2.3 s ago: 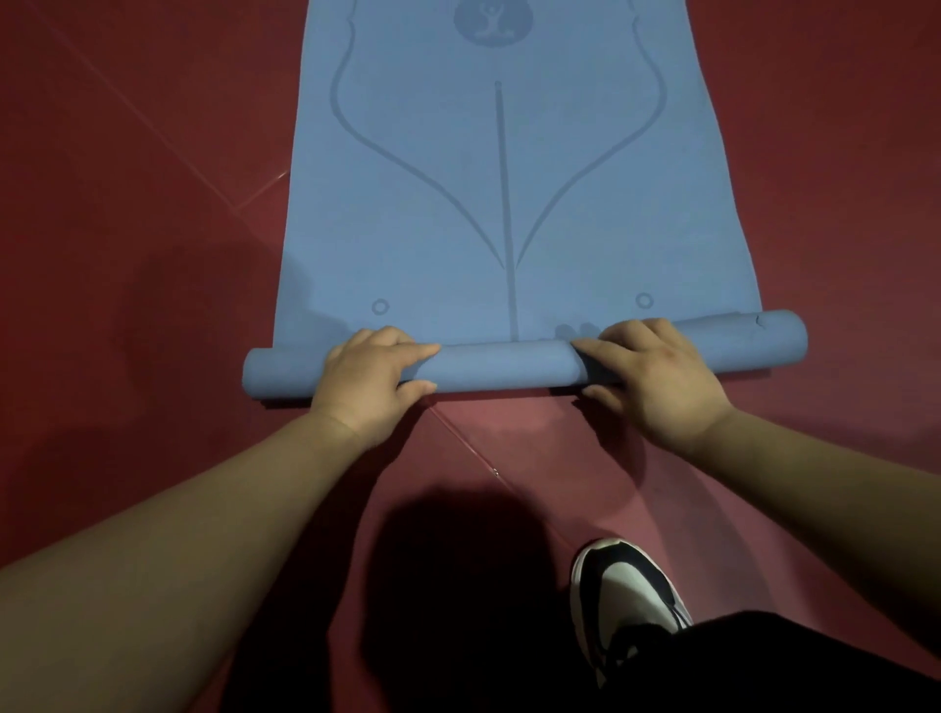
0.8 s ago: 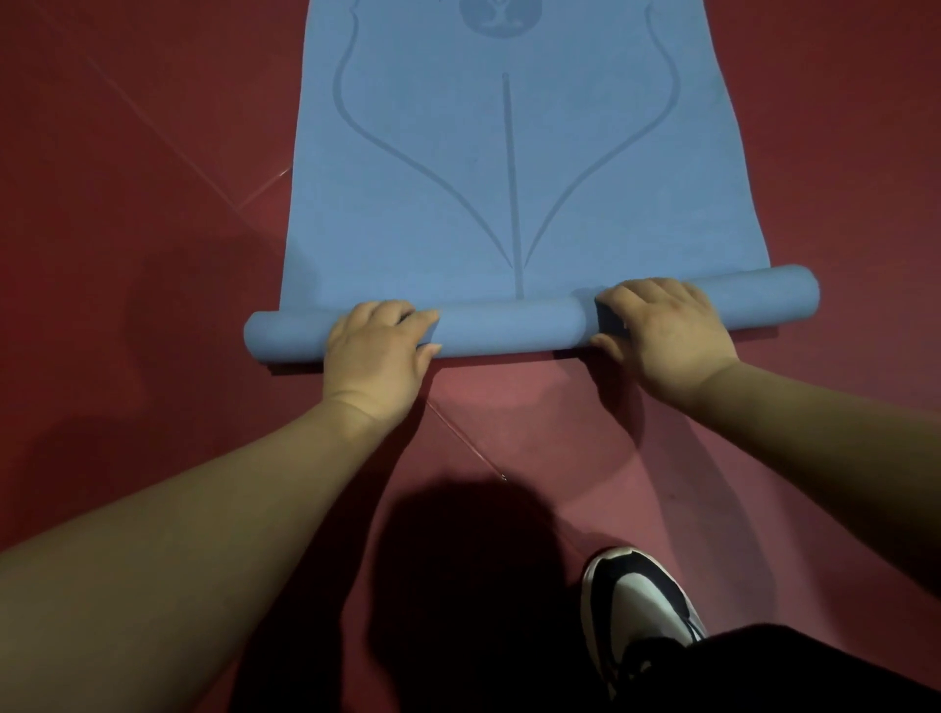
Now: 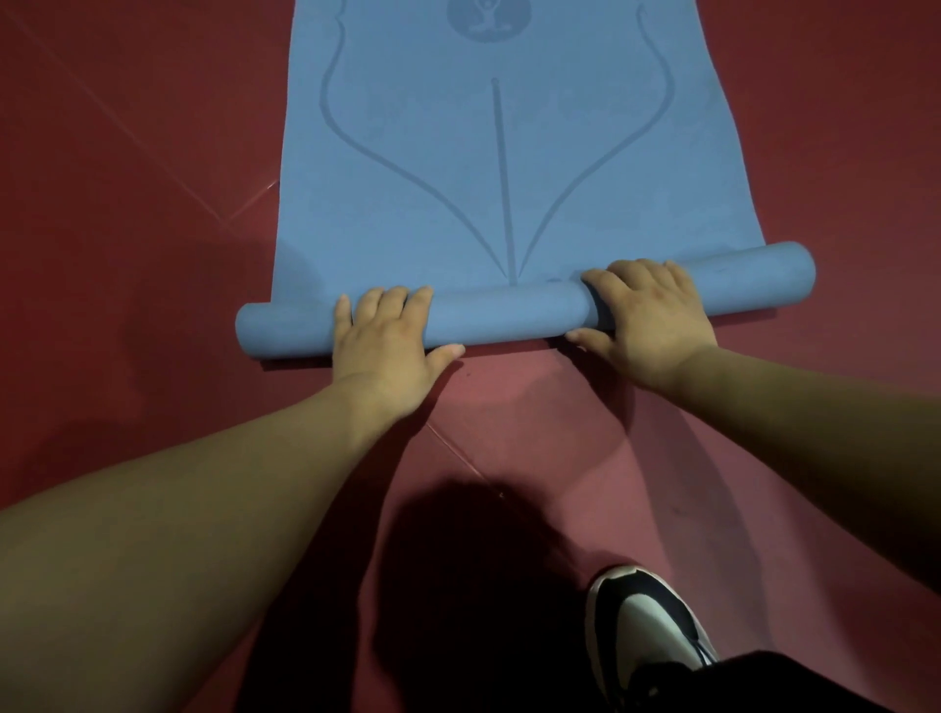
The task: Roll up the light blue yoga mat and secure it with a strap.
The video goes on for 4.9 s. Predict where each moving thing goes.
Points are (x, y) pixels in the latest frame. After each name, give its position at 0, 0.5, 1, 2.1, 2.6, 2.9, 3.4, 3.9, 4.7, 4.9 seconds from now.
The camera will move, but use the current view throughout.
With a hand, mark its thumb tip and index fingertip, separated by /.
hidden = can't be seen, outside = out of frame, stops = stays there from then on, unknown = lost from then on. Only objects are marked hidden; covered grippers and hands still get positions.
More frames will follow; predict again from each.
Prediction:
light blue yoga mat: (510, 182) (525, 231) (543, 325) (540, 314) (543, 302) (543, 293) (547, 277) (548, 261) (536, 229) (531, 232)
left hand: (461, 344)/(423, 287) (461, 400)/(426, 364) (480, 542)/(436, 500) (478, 488)/(464, 457) (488, 480)/(473, 428) (504, 501)/(483, 436) (501, 480)/(481, 404) (503, 448)/(478, 379) (496, 424)/(470, 363) (502, 429)/(476, 366)
right hand: (572, 332)/(592, 284) (599, 392)/(616, 344) (626, 539)/(634, 474) (618, 507)/(633, 452) (620, 489)/(633, 431) (616, 461)/(624, 415) (619, 462)/(631, 403) (607, 445)/(628, 388) (606, 418)/(614, 360) (607, 415)/(611, 356)

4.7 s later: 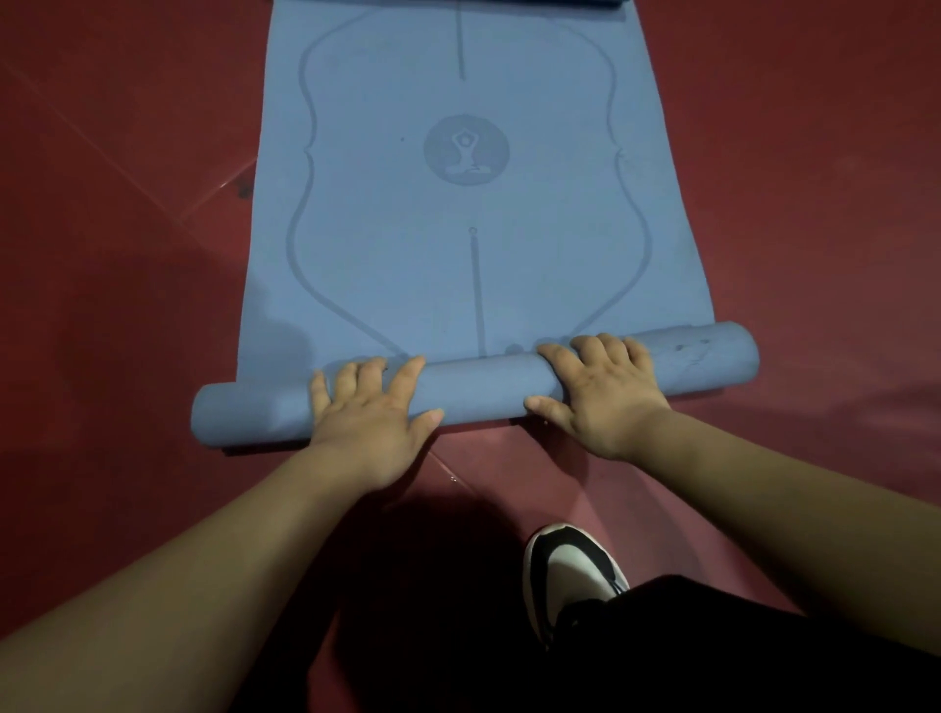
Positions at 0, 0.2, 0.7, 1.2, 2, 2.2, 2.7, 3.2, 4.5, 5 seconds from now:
light blue yoga mat: (470, 228) (466, 231) (466, 226) (468, 213) (464, 203) (468, 197) (469, 190) (474, 186) (489, 269) (490, 263)
left hand: (439, 402)/(416, 349) (444, 406)/(422, 352) (439, 405)/(416, 355) (445, 395)/(413, 329) (437, 369)/(407, 307) (436, 365)/(404, 300) (435, 352)/(400, 285) (422, 354)/(398, 290) (445, 459)/(431, 399) (401, 395)/(404, 400)
right hand: (533, 393)/(545, 345) (533, 390)/(543, 341) (529, 390)/(544, 337) (536, 377)/(546, 324) (530, 362)/(542, 303) (527, 352)/(541, 301) (522, 342)/(534, 287) (520, 336)/(526, 283) (545, 456)/(566, 396) (547, 438)/(554, 371)

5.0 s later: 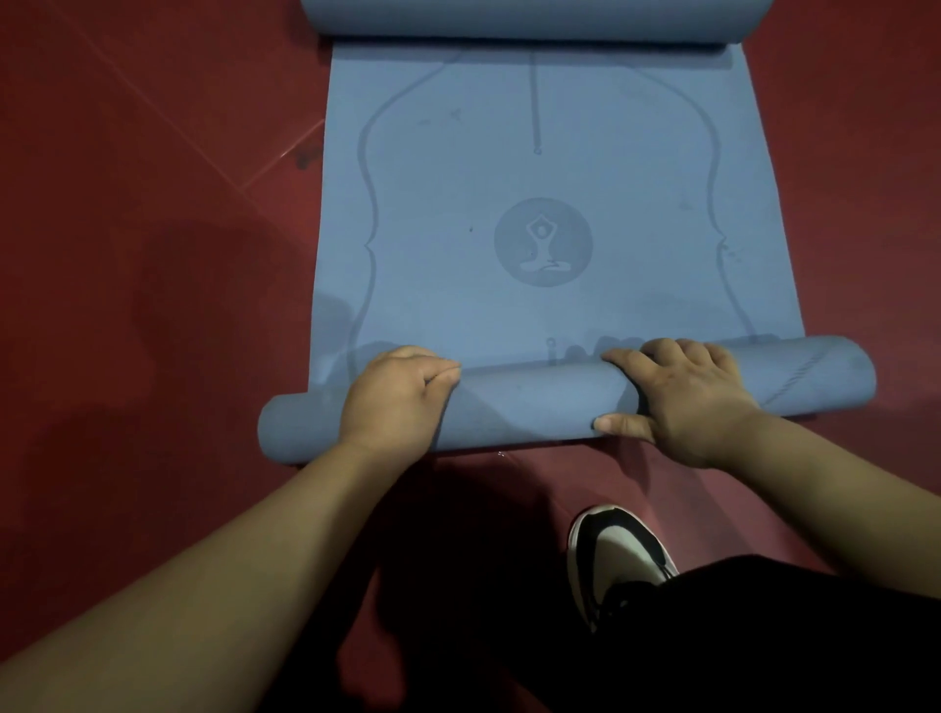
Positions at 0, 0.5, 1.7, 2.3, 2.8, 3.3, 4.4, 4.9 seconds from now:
light blue yoga mat: (550, 235) (554, 231) (554, 213) (550, 199) (548, 191) (546, 178) (545, 183) (550, 284)
left hand: (454, 367)/(456, 372) (498, 411)/(471, 357) (497, 387)/(472, 320) (490, 365)/(469, 299) (494, 358)/(471, 285) (492, 349)/(469, 271) (493, 357)/(466, 286) (490, 491)/(459, 415)
right hand: (602, 416)/(609, 350) (597, 407)/(610, 345) (588, 387)/(617, 327) (589, 357)/(605, 293) (590, 348)/(610, 286) (590, 333)/(608, 274) (601, 338)/(609, 276) (607, 467)/(610, 399)

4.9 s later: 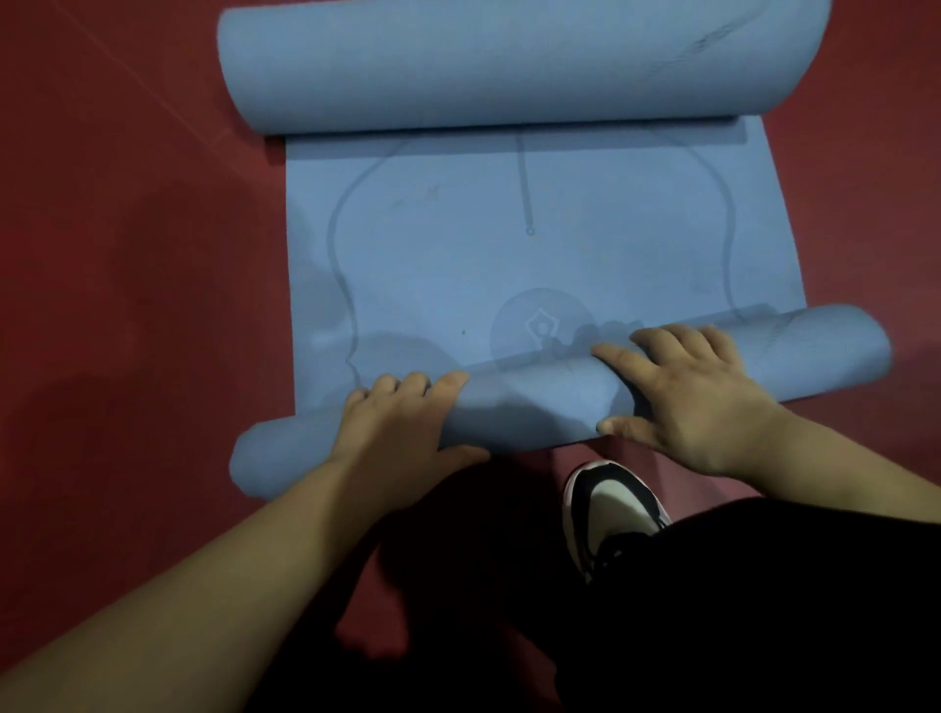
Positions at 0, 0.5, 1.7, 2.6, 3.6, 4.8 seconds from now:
light blue yoga mat: (541, 235) (533, 221) (544, 198) (544, 189) (540, 171) (535, 152)
left hand: (483, 450)/(451, 376) (489, 437)/(445, 365) (477, 387)/(449, 317) (485, 375)/(447, 299) (487, 353)/(452, 278) (476, 323)/(446, 236)
right hand: (601, 422)/(605, 355) (600, 386)/(589, 327) (569, 374)/(593, 306) (557, 350)/(581, 286) (549, 330)/(572, 252) (545, 296)/(568, 217)

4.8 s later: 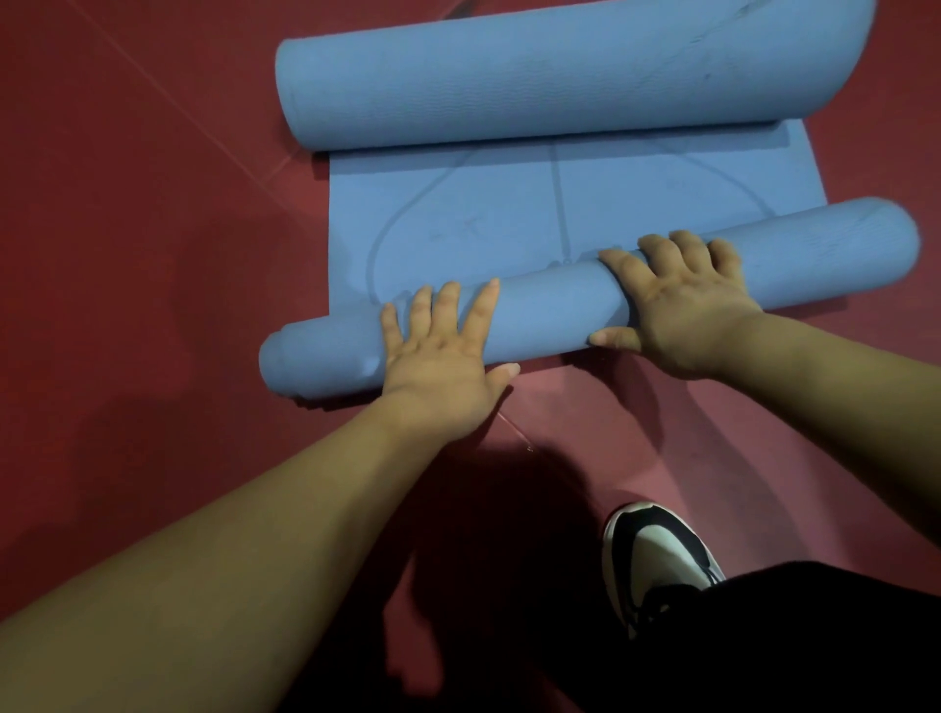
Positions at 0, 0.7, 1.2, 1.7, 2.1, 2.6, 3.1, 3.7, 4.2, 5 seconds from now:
light blue yoga mat: (578, 188) (570, 174) (566, 169) (586, 298) (601, 328) (600, 327) (606, 319) (603, 314) (598, 296) (588, 268)
left hand: (515, 356)/(486, 271) (519, 340)/(483, 244) (512, 323)/(479, 239) (531, 457)/(495, 362) (525, 487)/(495, 388) (537, 472)/(493, 392) (528, 405)/(487, 365) (520, 376)/(480, 327) (522, 353)/(481, 306) (515, 319)/(471, 275)
right hand: (587, 331)/(610, 250) (583, 306)/(598, 225) (585, 316)/(582, 226) (615, 440)/(595, 344) (596, 444)/(595, 374) (591, 405)/(595, 356) (595, 379)/(615, 361) (587, 347)/(606, 303) (597, 339)/(609, 286) (597, 299)/(612, 242)

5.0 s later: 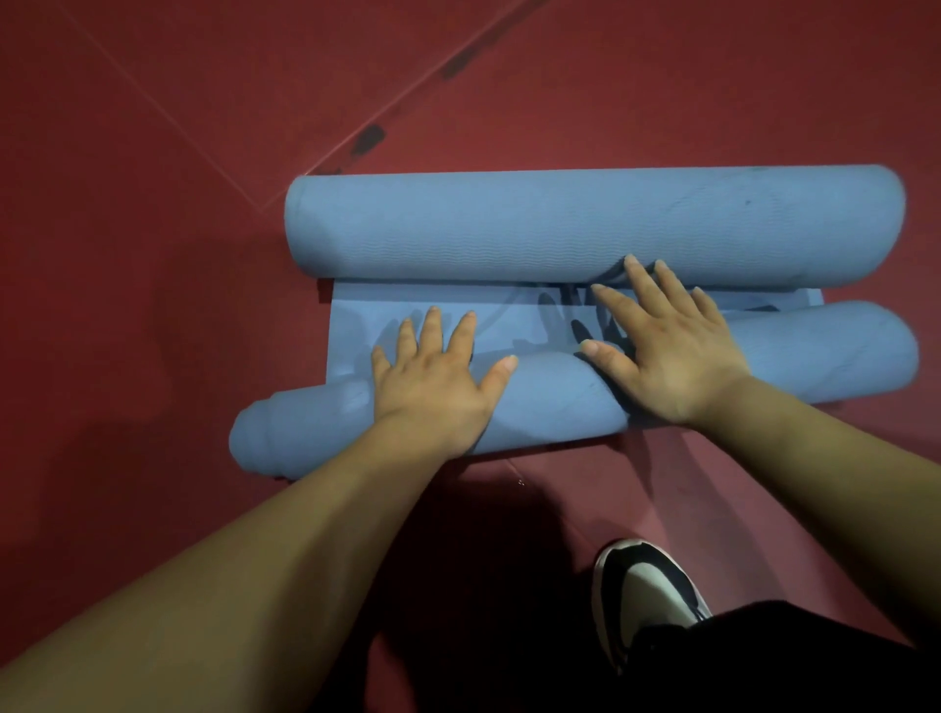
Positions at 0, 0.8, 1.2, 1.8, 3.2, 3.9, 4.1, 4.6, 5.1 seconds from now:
light blue yoga mat: (579, 307) (580, 295) (582, 287) (575, 281) (575, 260) (567, 330) (567, 327) (566, 313) (563, 308)
left hand: (508, 355)/(466, 309) (508, 354)/(467, 300) (512, 361)/(476, 303) (512, 346)/(476, 293) (519, 386)/(488, 304) (521, 467)/(486, 364) (519, 460)/(484, 361) (512, 437)/(479, 344) (507, 432)/(481, 339)
right hand: (589, 338)/(602, 283) (586, 318)/(602, 258) (584, 307)/(602, 249) (588, 300)/(602, 249) (602, 381)/(580, 292) (596, 446)/(574, 343) (591, 429)/(583, 336) (578, 382)/(581, 304) (580, 391)/(584, 302)

